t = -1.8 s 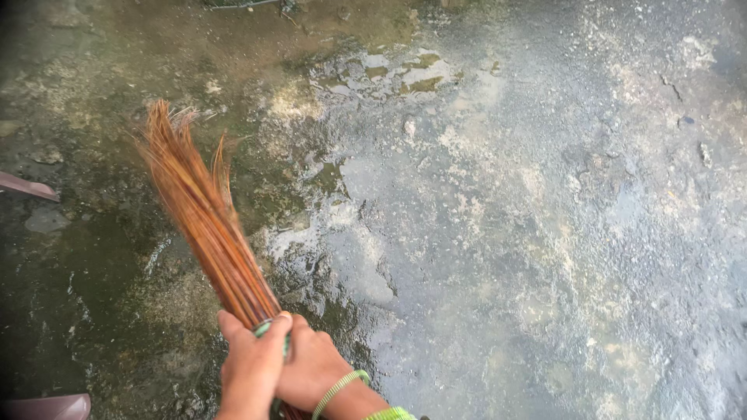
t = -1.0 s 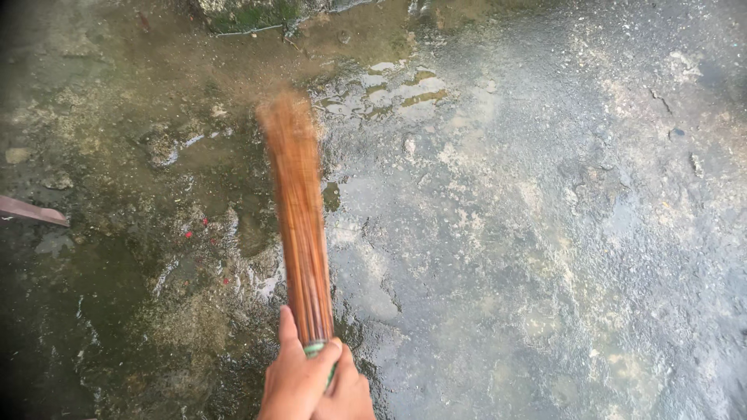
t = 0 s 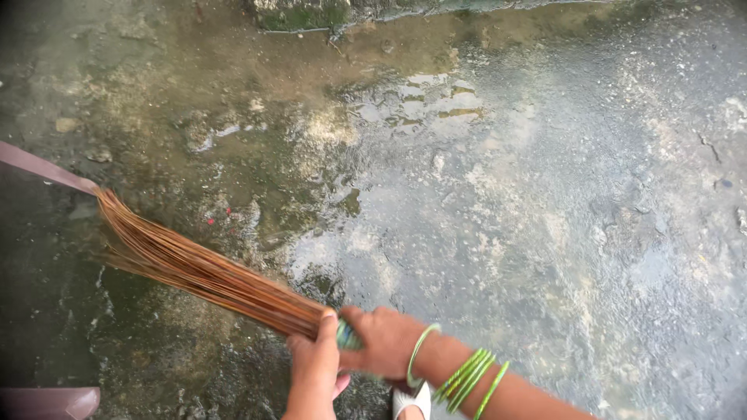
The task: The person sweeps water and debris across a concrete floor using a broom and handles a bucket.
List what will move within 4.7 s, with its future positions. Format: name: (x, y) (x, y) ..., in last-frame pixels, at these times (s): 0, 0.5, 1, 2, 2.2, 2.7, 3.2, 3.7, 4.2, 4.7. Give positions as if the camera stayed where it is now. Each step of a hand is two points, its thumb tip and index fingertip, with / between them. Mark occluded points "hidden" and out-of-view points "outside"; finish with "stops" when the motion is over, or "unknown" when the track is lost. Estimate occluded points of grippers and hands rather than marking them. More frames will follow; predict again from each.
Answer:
brown stick broom with green binding: (239, 288) (310, 159) (325, 208) (448, 201) (450, 197) (488, 242) (458, 267) (560, 347) (543, 367) (652, 394)
left hand: (329, 315)/(303, 332) (353, 224)/(330, 246) (362, 236)/(346, 260) (452, 248)/(410, 262) (450, 252)/(408, 266) (492, 286)/(435, 288) (509, 336)/(425, 319) outside/(539, 362) outside/(500, 406) outside/(594, 395)
right hand: (334, 362)/(350, 315) (370, 208)/(394, 190) (399, 252)/(418, 227) (483, 258)/(496, 261) (472, 273)/(482, 271) (498, 306)/(507, 318) (481, 375)/(484, 353) outside/(545, 414) outside outside

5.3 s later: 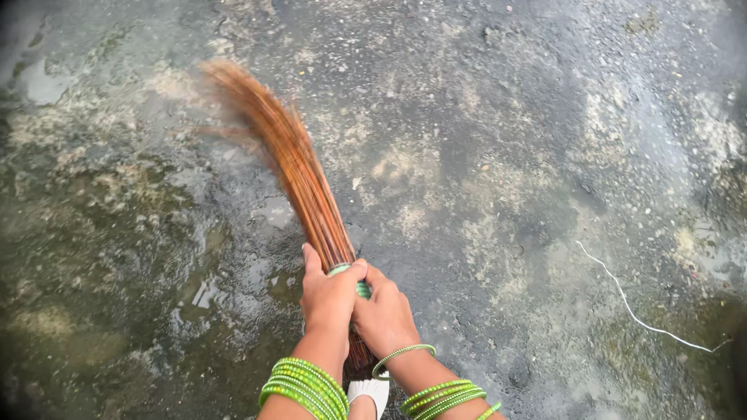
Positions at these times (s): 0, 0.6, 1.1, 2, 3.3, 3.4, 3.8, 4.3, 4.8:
brown stick broom with green binding: (320, 213) (374, 213) (402, 215) (496, 265) (521, 130) (542, 145) (513, 177) (604, 195) (591, 151)
left hand: (363, 264)/(304, 245) (420, 275)/(361, 250) (448, 271)/(382, 261) (447, 260)/(453, 241) (499, 179)/(479, 137) (516, 196)/(497, 150) (489, 210)/(474, 170) (575, 234)/(552, 195) (584, 192)/(559, 184)
right hand: (343, 286)/(353, 268) (408, 291)/(410, 275) (451, 303)/(442, 283) (417, 246)/(416, 244) (469, 180)/(473, 179) (474, 197)/(484, 197) (448, 202)/(448, 199) (535, 219)/(544, 230) (548, 187)/(544, 190)

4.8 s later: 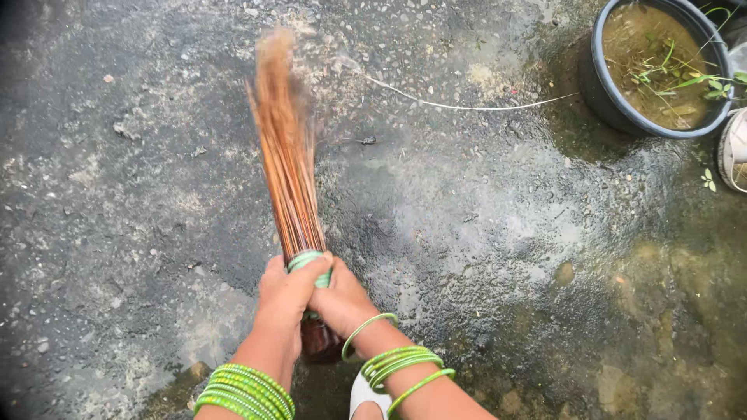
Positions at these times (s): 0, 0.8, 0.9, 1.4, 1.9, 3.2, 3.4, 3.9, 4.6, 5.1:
brown stick broom with green binding: (294, 198) (332, 162) (331, 145) (401, 160) (370, 76) (320, 29) (338, 15) (390, 29) (425, 35) outside
left hand: (325, 256)/(309, 251) (375, 220)/(347, 212) (375, 208)/(353, 193) (400, 225)/(363, 194) (383, 151)/(360, 131) (352, 77)/(325, 88) (386, 73)/(320, 73) (403, 77)/(359, 65) (426, 87)/(388, 65) (452, 26)/(387, 18)
right hand: (296, 286)/(306, 267) (346, 243)/(356, 224) (351, 237)/(361, 213) (367, 225)/(377, 222) (345, 171)/(365, 155) (324, 102)/(335, 108) (352, 89)/(368, 92) (370, 75)/(369, 90) (387, 86)/(390, 96) (419, 40)/(430, 51)

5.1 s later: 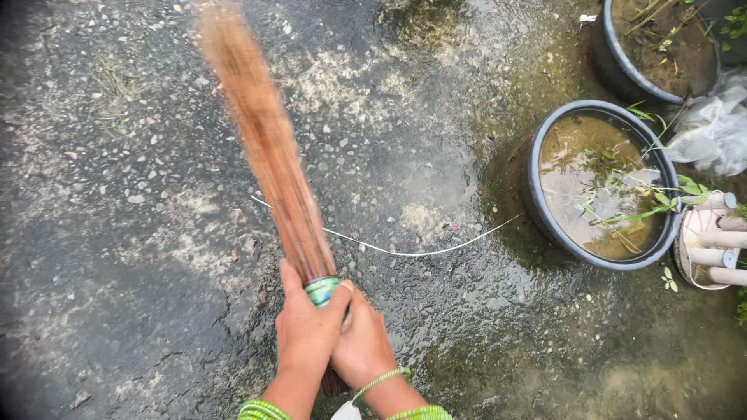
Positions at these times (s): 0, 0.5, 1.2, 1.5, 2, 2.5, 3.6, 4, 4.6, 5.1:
brown stick broom with green binding: (292, 208) (307, 188) (340, 153) (270, 105) (345, 130) (319, 72) (416, 108) (443, 54) (466, 69) (478, 55)
left hand: (351, 286)/(278, 259) (337, 254)/(281, 232) (340, 213)/(308, 179) (309, 163)/(251, 145) (335, 185)/(312, 151) (357, 134)/(300, 111) (411, 142)/(388, 116) (452, 110)/(417, 78) (475, 103)/(442, 76) (480, 80)/(452, 72)
right hand: (313, 312)/(335, 294) (297, 270)/(312, 263) (304, 217)/(312, 218) (279, 185)/(295, 182) (306, 191)/(311, 197) (325, 156)/(335, 152) (383, 156)/(381, 162) (419, 136)/(419, 139) (442, 127)/(438, 138) (456, 105)/(461, 115)

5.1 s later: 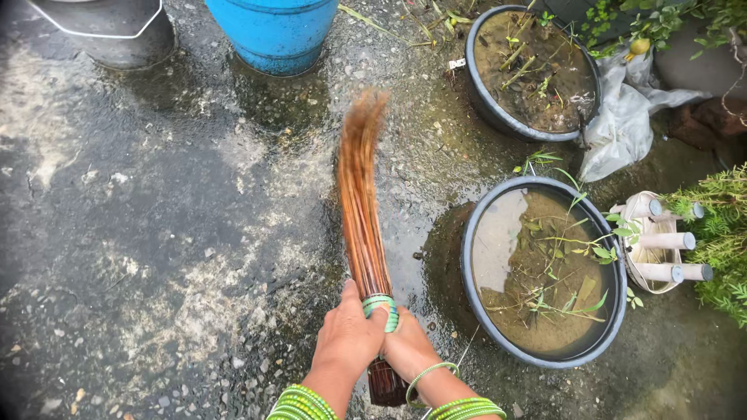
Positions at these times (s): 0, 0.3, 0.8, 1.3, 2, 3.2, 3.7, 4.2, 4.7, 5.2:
brown stick broom with green binding: (366, 247) (376, 228) (389, 191) (440, 147) (448, 193) (381, 227) (373, 252) (210, 302) (265, 308) (47, 353)
left hand: (383, 309)/(347, 282) (400, 283)/(349, 259) (406, 239)/(359, 230) (448, 217)/(395, 214) (440, 220)/(390, 222) (402, 246)/(346, 251) (367, 283)/(310, 284) (270, 324)/(228, 339) (292, 398)/(235, 361) (155, 382)/(80, 404)
right hand: (368, 327)/(378, 316) (380, 342)/(389, 317) (405, 268)/(422, 256) (451, 223)/(457, 211) (531, 285)/(515, 243) (428, 318)/(440, 276) (398, 380)/(411, 333) (252, 393)/(274, 350) outside/(255, 395) outside/(164, 392)

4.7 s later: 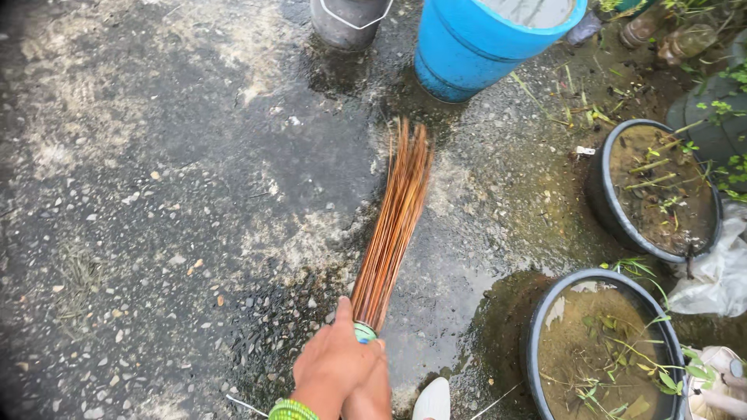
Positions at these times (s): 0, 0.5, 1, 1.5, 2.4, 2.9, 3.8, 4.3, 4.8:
brown stick broom with green binding: (379, 268) (243, 218) (264, 251) (279, 209) (280, 179) (178, 143) (197, 116) (214, 146) (174, 95)
left hand: (379, 347)/(337, 297) (300, 278)/(235, 267) (289, 310)/(241, 286) (291, 286)/(245, 245) (299, 247)/(252, 226) (240, 178)/(201, 190) (255, 166)/(196, 165) (245, 199)/(202, 195) (205, 154)/(153, 139)
right hand: (321, 353)/(336, 333) (277, 309)/(291, 290) (258, 328)/(275, 319) (265, 316)/(300, 290) (261, 264)/(280, 249) (221, 209)/(243, 203) (230, 194)/(245, 189) (213, 220)/(219, 220) (172, 189)/(195, 183)

